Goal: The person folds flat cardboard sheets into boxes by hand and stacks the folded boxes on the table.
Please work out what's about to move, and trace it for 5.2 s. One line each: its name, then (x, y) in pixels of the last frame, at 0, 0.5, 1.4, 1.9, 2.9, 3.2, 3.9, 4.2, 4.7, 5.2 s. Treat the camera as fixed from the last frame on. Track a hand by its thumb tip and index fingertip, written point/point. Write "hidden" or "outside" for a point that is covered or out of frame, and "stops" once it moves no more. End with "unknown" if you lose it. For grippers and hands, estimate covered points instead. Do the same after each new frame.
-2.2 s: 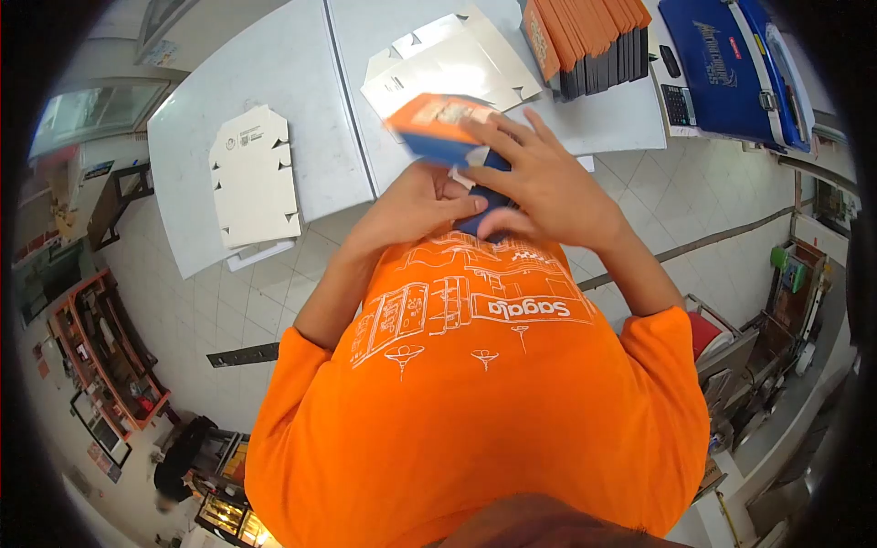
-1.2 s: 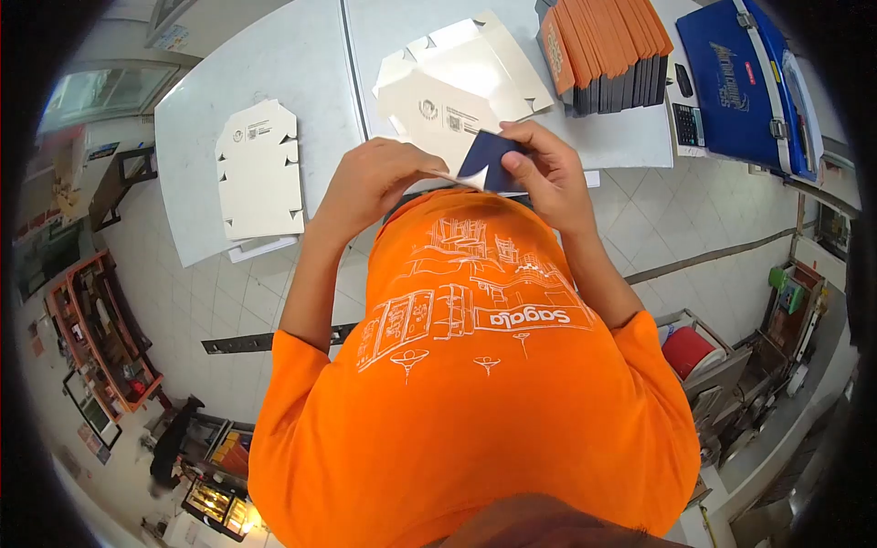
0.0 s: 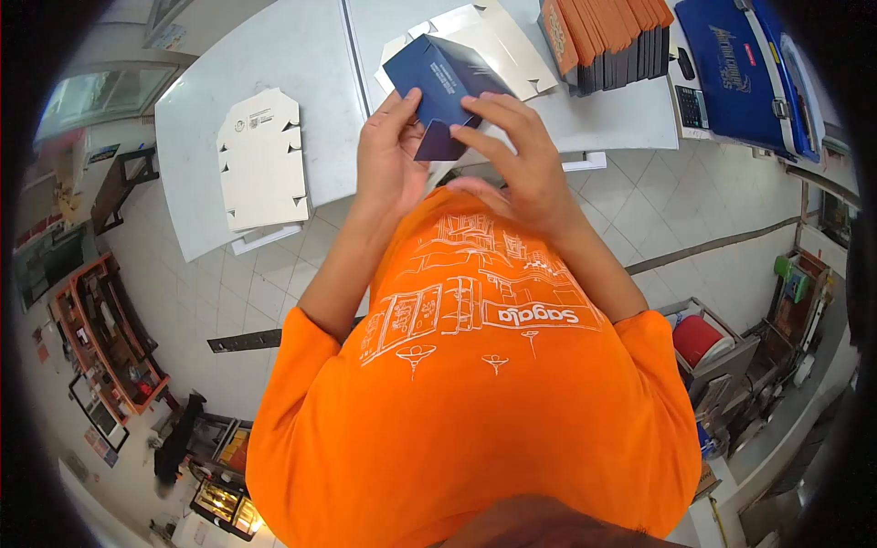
blue and orange cardboard box: (441, 93) (436, 90) (523, 54) hidden outside outside (650, 7) (634, 12) (648, 3) (648, 3)
blue and orange cardboard box blank, white inside: (496, 48) (496, 48) (496, 48) (496, 48) (496, 48) (496, 48) (496, 48) (496, 48) (496, 48) (467, 36)
left hand: (406, 92)/(429, 86) (421, 94)/(446, 85) (515, 98)/(533, 101) unknown
right hand: (460, 174)/(461, 136) (470, 153)/(461, 106) (527, 124)/(547, 95) (764, 72)/(774, 57) (649, 50)/(636, 27) (652, 47)/(638, 32) (650, 62)/(635, 50) outside outside (647, 97)/(652, 78)

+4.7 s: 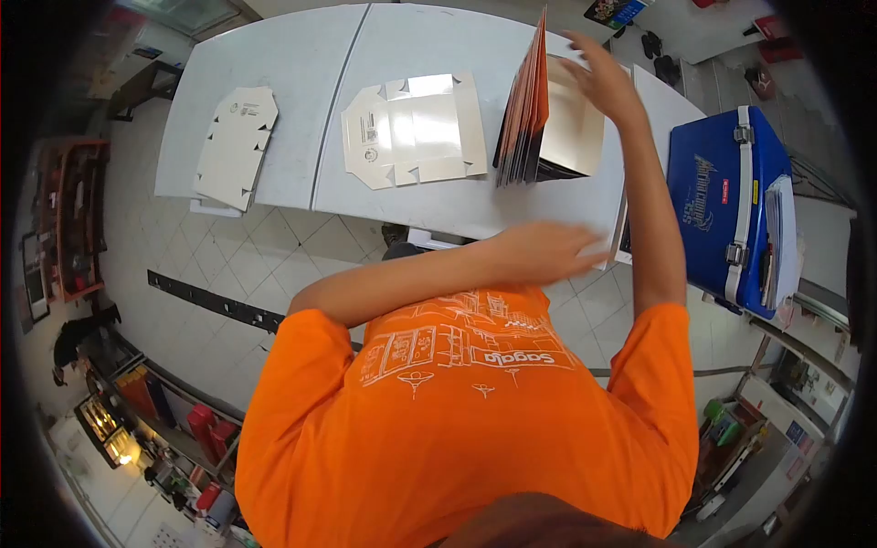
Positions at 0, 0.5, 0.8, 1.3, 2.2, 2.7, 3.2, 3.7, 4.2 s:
blue and orange cardboard box blank, white inside: (415, 132) (408, 116) (408, 120) (398, 133) (400, 137) (393, 135) (396, 132) (378, 128) (257, 183)
left hand: (572, 269)/(589, 249) (438, 177)/(437, 152) (439, 159)/(436, 156) (406, 197)/(413, 186) (409, 189)/(411, 184) (408, 198)/(417, 167) (407, 177)/(409, 170) (388, 143)/(383, 143) (285, 184)/(299, 189)
right hand: (566, 57)/(565, 35) (488, 204)/(488, 185) (420, 194)/(409, 176) (389, 184)/(375, 165) (395, 212)/(383, 192) (436, 202)/(438, 191) (448, 187)/(446, 183) (436, 158)/(445, 151) (285, 166)/(285, 151)

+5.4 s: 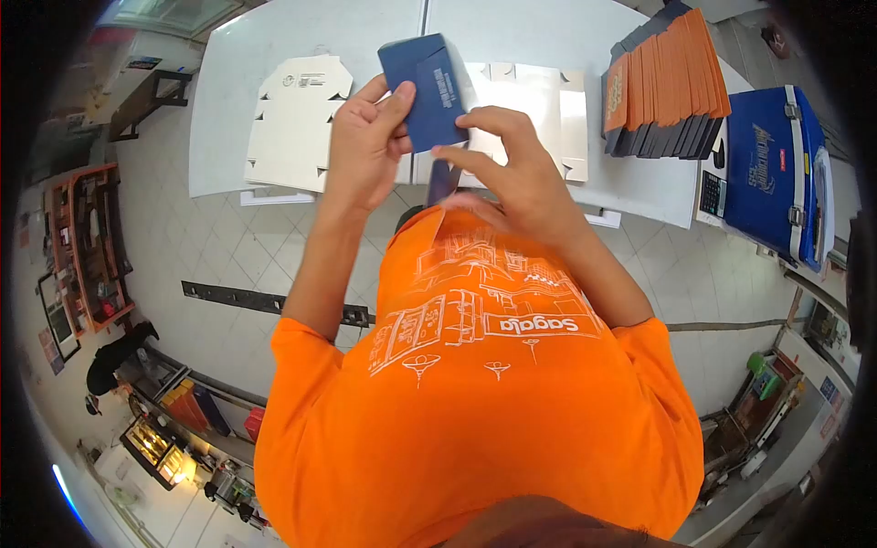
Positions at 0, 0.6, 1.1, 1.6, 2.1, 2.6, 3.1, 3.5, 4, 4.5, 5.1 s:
blue and orange cardboard box blank, white inside: (430, 107) (436, 62) (469, 58) (502, 64) (444, 42) (465, 44) (493, 146) (532, 187) (731, 177) (809, 212) (713, 109)
left hand: (405, 80)/(421, 76) (424, 81)/(462, 79) (489, 162)/(516, 143) (445, 27)/(450, 35) (453, 28)/(468, 22) (484, 55)/(494, 49) (488, 192)/(494, 167) (530, 216)/(536, 192) (643, 271)/(534, 115) (782, 229)/(823, 203) (693, 177)/(690, 148)
right hand: (453, 193)/(444, 155) (475, 109)/(473, 83) (529, 70)/(614, 13) (511, 136)/(481, 110) (515, 96)/(504, 52) (486, 100)/(514, 75) (522, 181)/(506, 158) (545, 203)/(534, 185) (698, 258)/(745, 191) (801, 232)/(821, 200) (723, 171)/(724, 157)

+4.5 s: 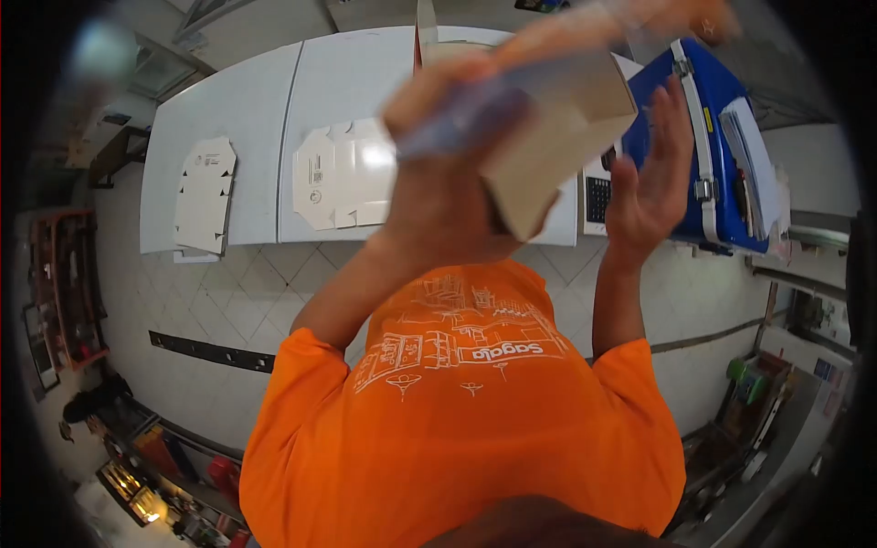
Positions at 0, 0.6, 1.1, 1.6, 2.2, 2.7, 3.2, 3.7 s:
blue and orange cardboard box blank, white inside: (541, 130) (464, 92) (464, 69) (457, 75) (464, 85) (464, 85) (464, 85) hidden
flat white cardboard box blank: (349, 174) (349, 174) (349, 174) (349, 174) (349, 174) (353, 176) (326, 161) (242, 165)
left hand: (539, 188)/(503, 87) (499, 181)/(481, 149) (494, 185)/(482, 142) (510, 183)/(493, 142) (443, 231)/(450, 205) (397, 226)/(397, 183) (362, 197)/(364, 173) (246, 178)/(250, 173)
right hand: (593, 178)/(640, 112) (477, 156)/(476, 140) (473, 128)/(464, 118) (457, 138)/(443, 127) (485, 148)/(488, 100) (484, 174)/(496, 148) (367, 203)/(367, 186) (261, 185)/(266, 166)

